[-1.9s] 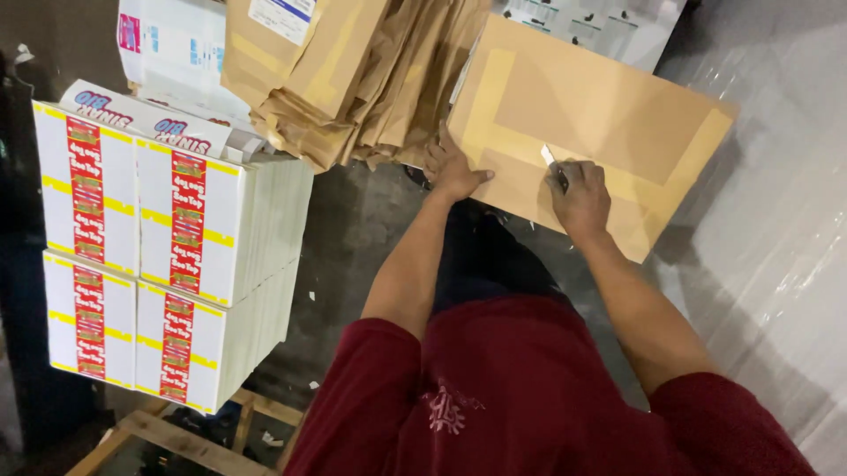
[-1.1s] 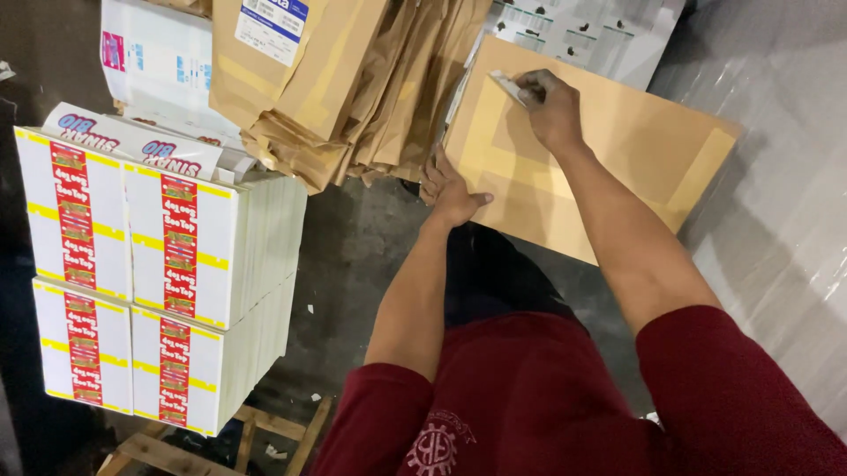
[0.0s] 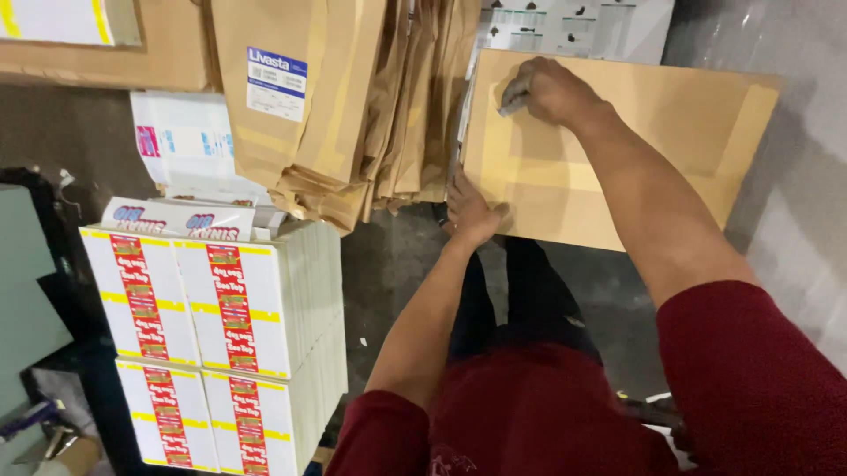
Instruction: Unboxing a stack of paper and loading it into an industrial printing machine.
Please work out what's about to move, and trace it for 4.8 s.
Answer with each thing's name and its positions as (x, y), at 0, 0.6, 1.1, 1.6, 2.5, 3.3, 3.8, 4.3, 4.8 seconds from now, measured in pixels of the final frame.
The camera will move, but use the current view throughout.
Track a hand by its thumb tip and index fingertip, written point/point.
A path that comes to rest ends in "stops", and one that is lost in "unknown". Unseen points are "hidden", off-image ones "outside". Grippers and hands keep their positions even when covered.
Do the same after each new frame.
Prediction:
small metal blade: (513, 102) (526, 126) (514, 153) (498, 181) (490, 174) (482, 197) (615, 231) (683, 261) (685, 261)
brown paper wrapper: (615, 152) (609, 157) (605, 160) (603, 160) (608, 159) (608, 157) (597, 162) stops
left hand: (505, 202)/(448, 161) (484, 111)/(494, 103) (482, 116)/(489, 116) (500, 127)/(486, 126) (488, 131)/(477, 116) (484, 132)/(474, 117) (449, 207)/(475, 165) (521, 207)/(491, 114) (520, 208)/(489, 114)
right hand: (533, 96)/(512, 96) (549, 125)/(524, 116) (524, 152)/(509, 143) (512, 184)/(495, 173) (511, 177)/(489, 170) (502, 203)/(492, 195) (616, 242)/(615, 240) (663, 265)/(675, 264) (665, 265)/(679, 262)

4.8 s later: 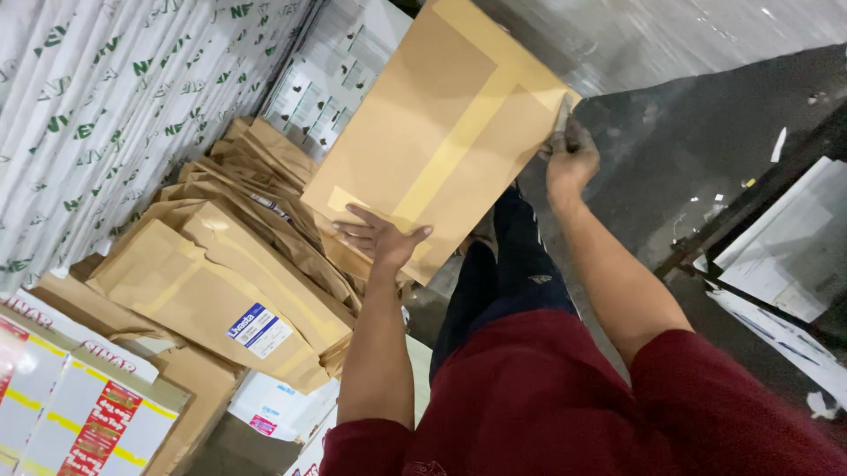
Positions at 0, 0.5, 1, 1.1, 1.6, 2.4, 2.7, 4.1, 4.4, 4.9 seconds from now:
small metal blade: (562, 116) (559, 113) (554, 116) (557, 116) (460, 130) (557, 109) (558, 105) (517, 109) (525, 120) (512, 104)
left hand: (431, 227)/(345, 212) (430, 227)/(345, 212) (429, 228)/(346, 212) (429, 229)/(346, 213) (428, 227)/(343, 211) (412, 195)/(333, 208) (412, 192)/(327, 208) (415, 203)/(359, 214) (409, 205)/(366, 214) (408, 201)/(320, 215)
right hand: (558, 132)/(564, 118) (554, 126)/(564, 114) (551, 130)/(561, 118) (553, 129)/(566, 117) (476, 145)/(474, 131) (553, 120)/(560, 111) (551, 124)/(561, 104) (521, 130)/(528, 116) (527, 136)/(534, 120) (507, 112)/(521, 98)

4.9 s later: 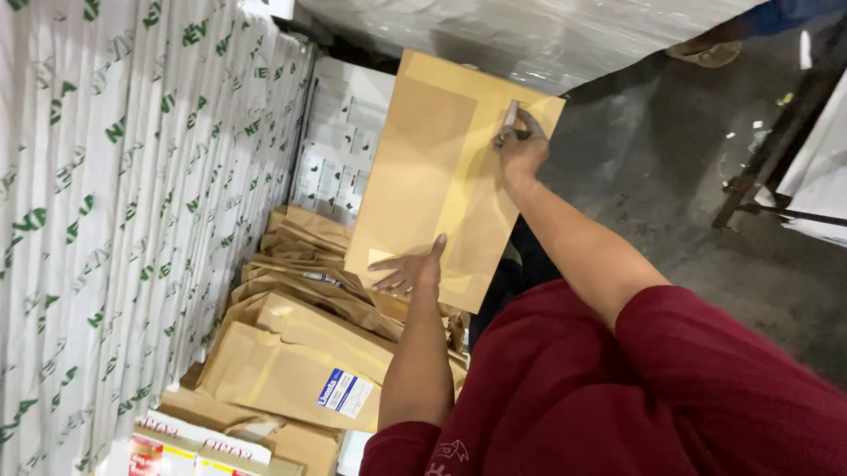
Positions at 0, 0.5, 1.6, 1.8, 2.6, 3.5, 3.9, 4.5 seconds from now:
small metal blade: (510, 118) (454, 104) (465, 71) hidden hidden (454, 279) (451, 292) (445, 304)
brown paper wrapper: (450, 182) (450, 182) (450, 182) (439, 155) (441, 171) (453, 173) (462, 188) (459, 179)
left hand: (442, 236)/(369, 272) (442, 238)/(371, 272) (455, 219)/(382, 257) (437, 227)/(367, 266) (418, 298)/(413, 291) (416, 291)/(410, 289) (417, 286)/(418, 282) (417, 281)/(419, 279)
right hand: (506, 126)/(516, 110) (450, 115)/(457, 98) (474, 86)/(467, 77) (520, 28)/(512, 12) (519, 15)/(519, 17) (469, 275)/(469, 269) (474, 296)/(472, 288) (467, 306)/(464, 300)

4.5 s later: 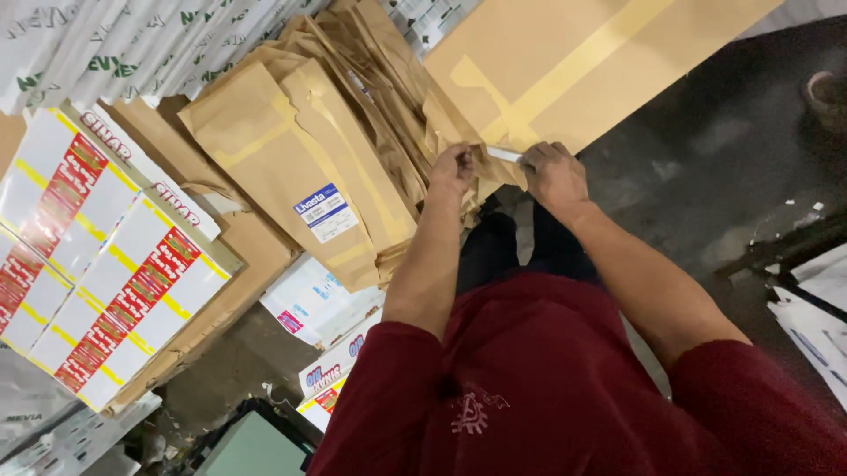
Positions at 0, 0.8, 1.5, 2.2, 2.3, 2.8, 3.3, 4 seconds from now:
small metal blade: (504, 155) (488, 156) (486, 142) (503, 124) (505, 127) (537, 107) (594, 73) outside
brown paper wrapper: (582, 46) (568, 61) (564, 58) (561, 54) (563, 51) (590, 34) (576, 45) (596, 39)
left hand: (460, 142)/(463, 142) (464, 144)/(458, 142) (462, 142)/(454, 138) (458, 141)/(446, 137) (458, 140)/(447, 135) (449, 138)/(445, 132) (445, 141)/(439, 132) (441, 130)/(437, 125)
right hand: (525, 168)/(526, 160) (493, 173)/(493, 165) (486, 155)/(490, 151) (500, 130)/(504, 127) (503, 133)/(507, 134) (533, 116)/(537, 112) (593, 78)/(600, 74) outside

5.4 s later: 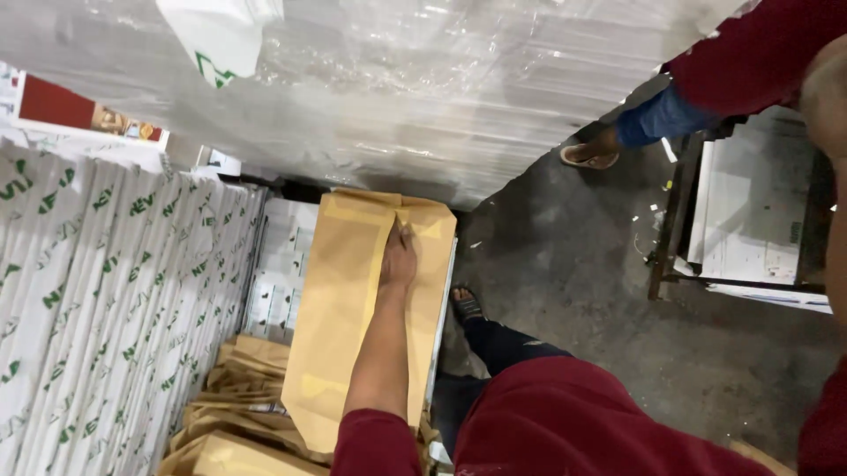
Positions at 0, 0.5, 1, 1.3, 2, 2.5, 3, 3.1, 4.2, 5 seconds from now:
brown paper wrapper: (373, 317) (370, 281) (344, 300) (330, 304) (357, 326) (341, 324) stops
stack of yellow-backed white sheets: hidden (355, 286) (355, 286) (355, 286) (355, 286) (369, 288) (374, 293) (366, 293) (328, 298) (363, 288)
left hand: (406, 229)/(392, 213) (326, 205)/(304, 199) (283, 349)/(275, 350) (319, 394)/(287, 404) (397, 435)/(408, 427) (408, 423)/(401, 423) (392, 418)/(396, 419) (390, 416)/(397, 417) outside/(268, 458) (324, 437)/(301, 437)

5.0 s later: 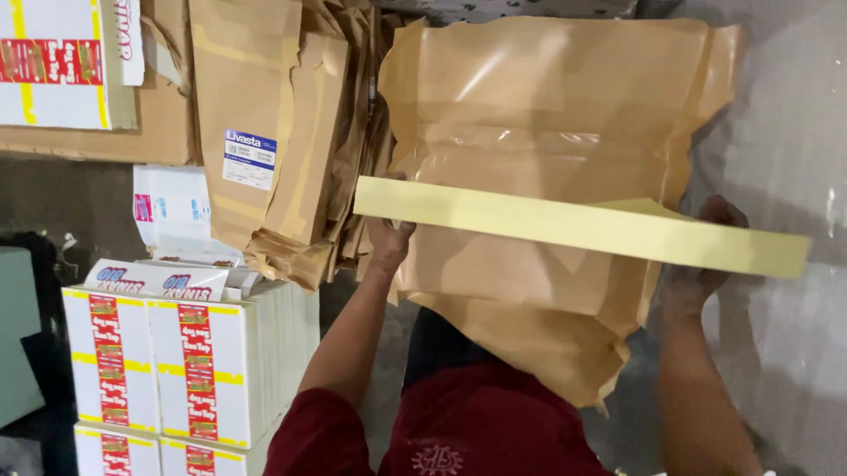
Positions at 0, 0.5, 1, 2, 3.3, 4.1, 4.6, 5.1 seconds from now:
stack of yellow-backed white sheets: (576, 227) (556, 183) (431, 370) outside outside outside outside outside
left hand: (413, 219)/(395, 179) (385, 239)/(363, 223) outside/(330, 471) outside outside outside outside outside
right hand: (705, 241)/(719, 211) (719, 203)/(737, 177) (454, 304)/(492, 285) outside outside outside outside outside

